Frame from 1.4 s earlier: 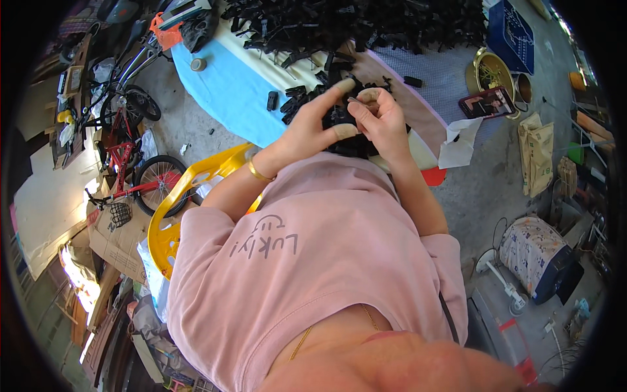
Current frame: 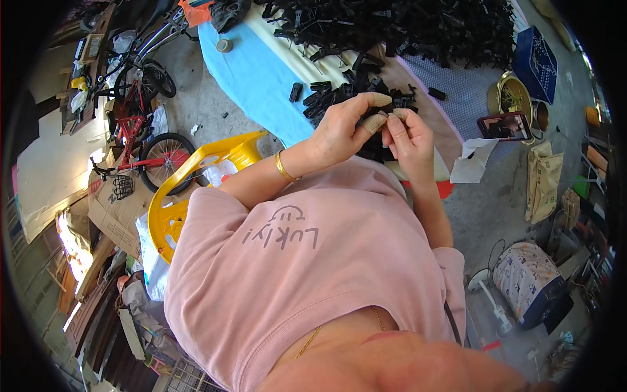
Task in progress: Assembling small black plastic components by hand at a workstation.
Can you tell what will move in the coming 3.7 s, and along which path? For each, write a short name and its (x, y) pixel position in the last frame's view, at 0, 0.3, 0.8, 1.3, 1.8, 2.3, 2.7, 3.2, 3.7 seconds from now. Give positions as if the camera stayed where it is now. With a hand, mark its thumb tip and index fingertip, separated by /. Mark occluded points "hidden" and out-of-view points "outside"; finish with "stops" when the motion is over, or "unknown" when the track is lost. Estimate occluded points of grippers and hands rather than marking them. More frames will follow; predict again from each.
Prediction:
small black plastic component: (371, 111) (370, 111) (364, 119) (364, 108) (367, 117) (359, 115) (336, 113) (311, 111) (289, 111)
small black plastic component: (319, 54) (319, 54) (319, 54) (319, 54) (319, 54) (319, 54) (319, 54) (319, 60) (374, 105)
small metal pin: (384, 114) (383, 116) (382, 118) (383, 128) (379, 117) (372, 118) hidden hidden hidden
left hand: (380, 121)/(383, 101) (376, 124)/(381, 103) (375, 119)/(378, 108) (358, 97)/(373, 88) (374, 132)/(378, 107) (369, 123)/(368, 108) (356, 106)/(362, 89) (314, 65)/(316, 47) (371, 117)/(379, 93)
right hand: (390, 116)/(383, 121) (387, 120)/(380, 121) (382, 119)/(375, 124) (383, 131)/(390, 121) (384, 122)/(379, 121) (376, 121)/(368, 121) (382, 117)/(379, 113) (379, 125)/(381, 117) (371, 119)/(378, 111)

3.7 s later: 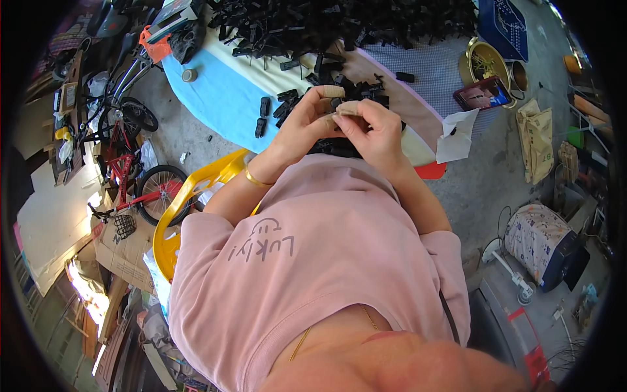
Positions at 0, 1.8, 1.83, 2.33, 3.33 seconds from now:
small black plastic component: (336, 105) (348, 131) (347, 132) (325, 115) hidden
left hand: (336, 117)/(341, 91) (340, 138)/(347, 121) (344, 138)/(350, 127) (334, 121)/(334, 106) (284, 82)/(278, 69)
right hand: (336, 119)/(341, 110) (361, 121)/(359, 112) (359, 124)/(357, 114) (352, 119)/(346, 118) (336, 122)/(337, 118)

